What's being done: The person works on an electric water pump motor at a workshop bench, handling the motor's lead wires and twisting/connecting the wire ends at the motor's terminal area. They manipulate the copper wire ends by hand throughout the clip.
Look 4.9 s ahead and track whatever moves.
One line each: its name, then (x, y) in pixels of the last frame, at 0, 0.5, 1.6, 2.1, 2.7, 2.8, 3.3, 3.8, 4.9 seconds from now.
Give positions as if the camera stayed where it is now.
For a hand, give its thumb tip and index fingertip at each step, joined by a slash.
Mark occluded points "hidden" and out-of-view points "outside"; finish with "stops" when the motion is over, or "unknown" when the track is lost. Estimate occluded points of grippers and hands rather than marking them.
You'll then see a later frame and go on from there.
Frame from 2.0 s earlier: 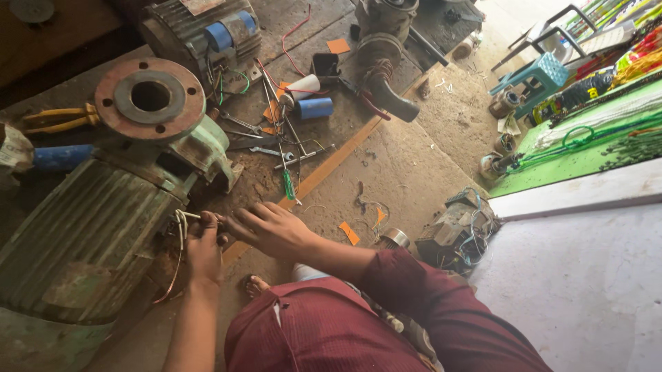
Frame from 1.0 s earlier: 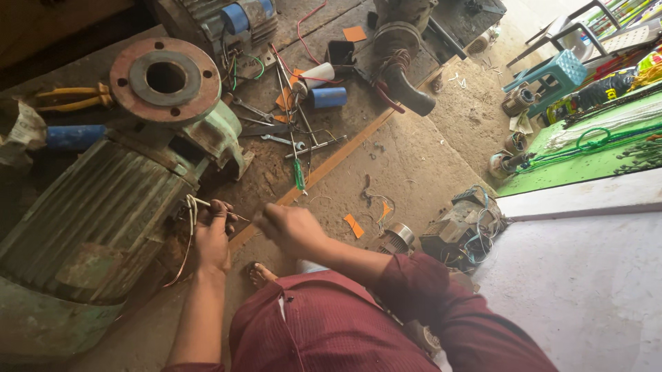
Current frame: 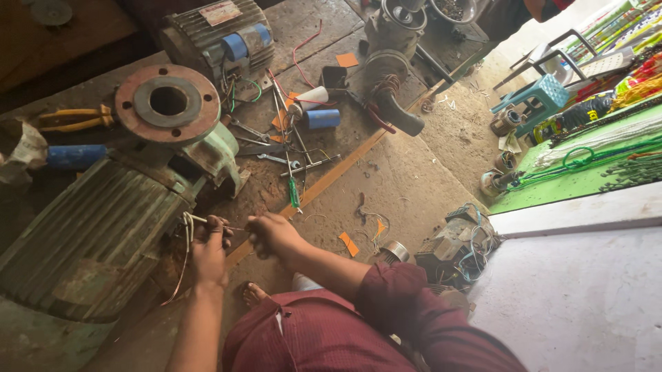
left hand: (214, 217)/(223, 224) (214, 216)/(223, 221) (247, 233)/(252, 235) (208, 272)/(181, 273) (240, 266)/(230, 262) (196, 269)/(172, 279) (252, 208)/(243, 194) (212, 227)/(213, 219) (222, 214)/(232, 219)
right hand: (246, 234)/(246, 228) (256, 241)/(240, 221) (283, 240)/(279, 239) (259, 238)/(255, 235) (237, 246)/(216, 239) (239, 243)/(218, 236) (233, 215)/(214, 208) (256, 203)/(245, 205) (268, 231)/(261, 214)

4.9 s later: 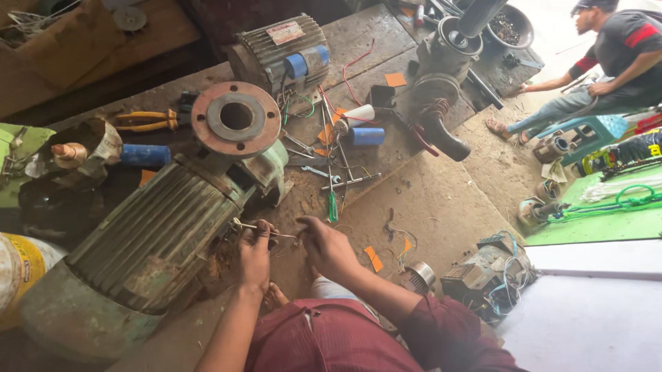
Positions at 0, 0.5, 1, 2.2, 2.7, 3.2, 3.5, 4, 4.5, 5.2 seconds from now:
right hand: (305, 245)/(299, 227) (309, 259)/(290, 246) (299, 248)/(299, 241) (304, 227)/(300, 238) (296, 241)/(287, 225) (299, 249)/(299, 235) (303, 215)/(300, 225) (299, 253)/(272, 239) (283, 245)/(279, 232) (293, 253)/(293, 242)

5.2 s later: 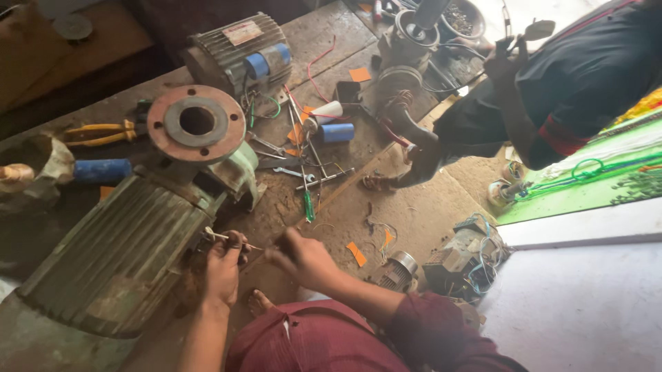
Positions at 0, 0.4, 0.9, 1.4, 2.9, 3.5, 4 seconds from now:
right hand: (270, 257)/(270, 246) (275, 253)/(255, 238) (278, 261)/(273, 244) (278, 237)/(272, 252) (282, 266)/(261, 252) (279, 250)/(270, 235) (276, 268)/(269, 255)

